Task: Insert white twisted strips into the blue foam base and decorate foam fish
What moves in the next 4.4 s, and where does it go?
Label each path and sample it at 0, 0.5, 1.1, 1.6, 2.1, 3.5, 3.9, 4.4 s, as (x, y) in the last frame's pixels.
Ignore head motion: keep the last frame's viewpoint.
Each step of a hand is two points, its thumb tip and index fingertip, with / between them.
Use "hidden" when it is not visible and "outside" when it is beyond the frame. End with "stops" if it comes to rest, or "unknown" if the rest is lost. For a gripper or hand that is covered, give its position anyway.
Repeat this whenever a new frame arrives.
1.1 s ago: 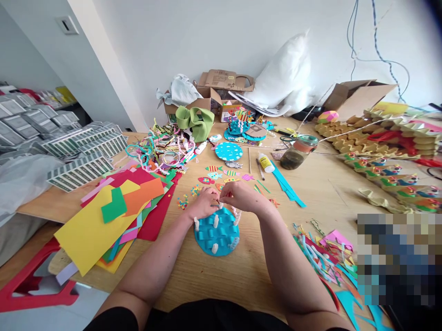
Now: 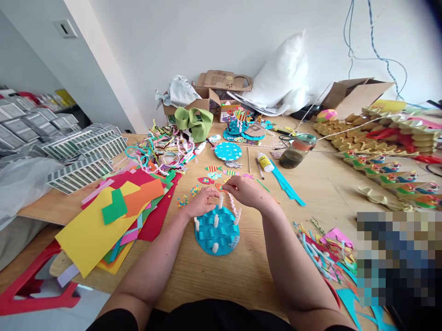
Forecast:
left hand: (215, 206)/(222, 199) (220, 208)/(222, 206) (220, 208)/(222, 209) (219, 208)/(222, 206) (219, 207)/(220, 206) stops
right hand: (225, 186)/(230, 195) (227, 186)/(229, 194) (229, 202)/(222, 200) (225, 203)/(219, 203) (224, 202)/(220, 204) (226, 204)/(223, 202) stops

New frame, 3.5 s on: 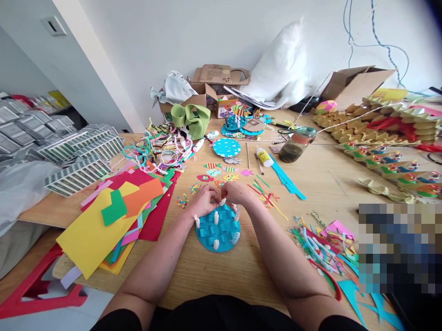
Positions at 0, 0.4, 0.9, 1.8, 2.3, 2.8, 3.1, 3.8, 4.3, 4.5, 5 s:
right hand: (226, 201)/(222, 199) (226, 201)/(222, 200) (227, 202)/(222, 200) (227, 203)/(220, 201) (226, 203)/(220, 202) (224, 202)/(222, 202) (225, 202)/(221, 202) (228, 202)/(220, 199) (223, 202)/(219, 200) (220, 201)/(218, 197) (233, 188)/(238, 190)

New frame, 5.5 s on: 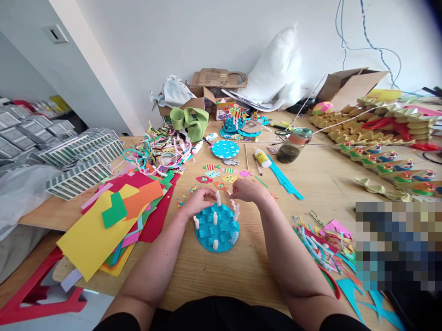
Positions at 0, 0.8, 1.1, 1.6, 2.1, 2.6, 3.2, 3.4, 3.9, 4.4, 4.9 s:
white twisted strip: (232, 201) (232, 201) (232, 201) (232, 201) (232, 201) (232, 201) (232, 201) (231, 198) (234, 187) hidden hidden
left hand: (214, 204)/(217, 200) (219, 206)/(218, 203) (218, 206)/(218, 204) (219, 205)/(219, 205) (218, 204)/(219, 204) (218, 205)/(219, 205) (218, 206)/(220, 205) (217, 206)/(219, 204) (212, 204)/(217, 201) (202, 185)/(204, 183) (211, 195)/(209, 191)
right hand: (231, 198)/(234, 195) (226, 203)/(220, 202) (226, 203)/(221, 203) (223, 204)/(223, 204) (222, 205)/(219, 202) (220, 205)/(217, 201) (230, 201)/(235, 196) (231, 206)/(234, 200) (233, 190)/(233, 193) (217, 182)/(219, 186) (206, 187)/(210, 191)

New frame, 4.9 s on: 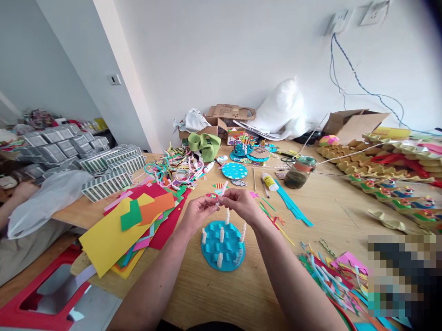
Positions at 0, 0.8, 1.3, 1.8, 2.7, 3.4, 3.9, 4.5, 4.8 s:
white twisted strip: (223, 191) (214, 197) (212, 200) (211, 199) (209, 207) (213, 211) (214, 215) stops
left hand: (220, 207)/(219, 204) (212, 208)/(213, 209) (210, 208)/(212, 210) (209, 211)/(210, 207) (213, 216)/(212, 216) (213, 219)/(213, 218) stops
right hand: (216, 198)/(220, 203) (208, 203)/(216, 208) (207, 204)/(214, 208) (210, 206)/(215, 209) (226, 189)/(227, 193) (220, 206)/(220, 200) (215, 207)/(212, 210) stops

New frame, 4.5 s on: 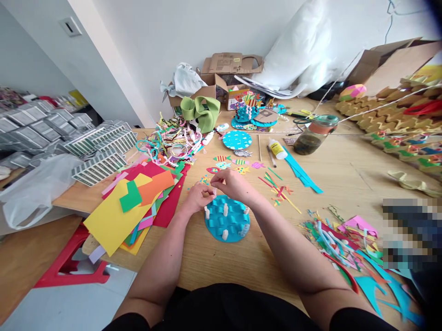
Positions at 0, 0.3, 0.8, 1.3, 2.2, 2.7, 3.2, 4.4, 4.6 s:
right hand: (214, 184)/(212, 187) (215, 184)/(212, 187) (215, 186)/(213, 188) (215, 187)/(212, 190) (214, 181)/(216, 189) (224, 185)/(220, 186) (222, 184)/(224, 186) (219, 202)/(219, 197) (220, 199)/(220, 196)

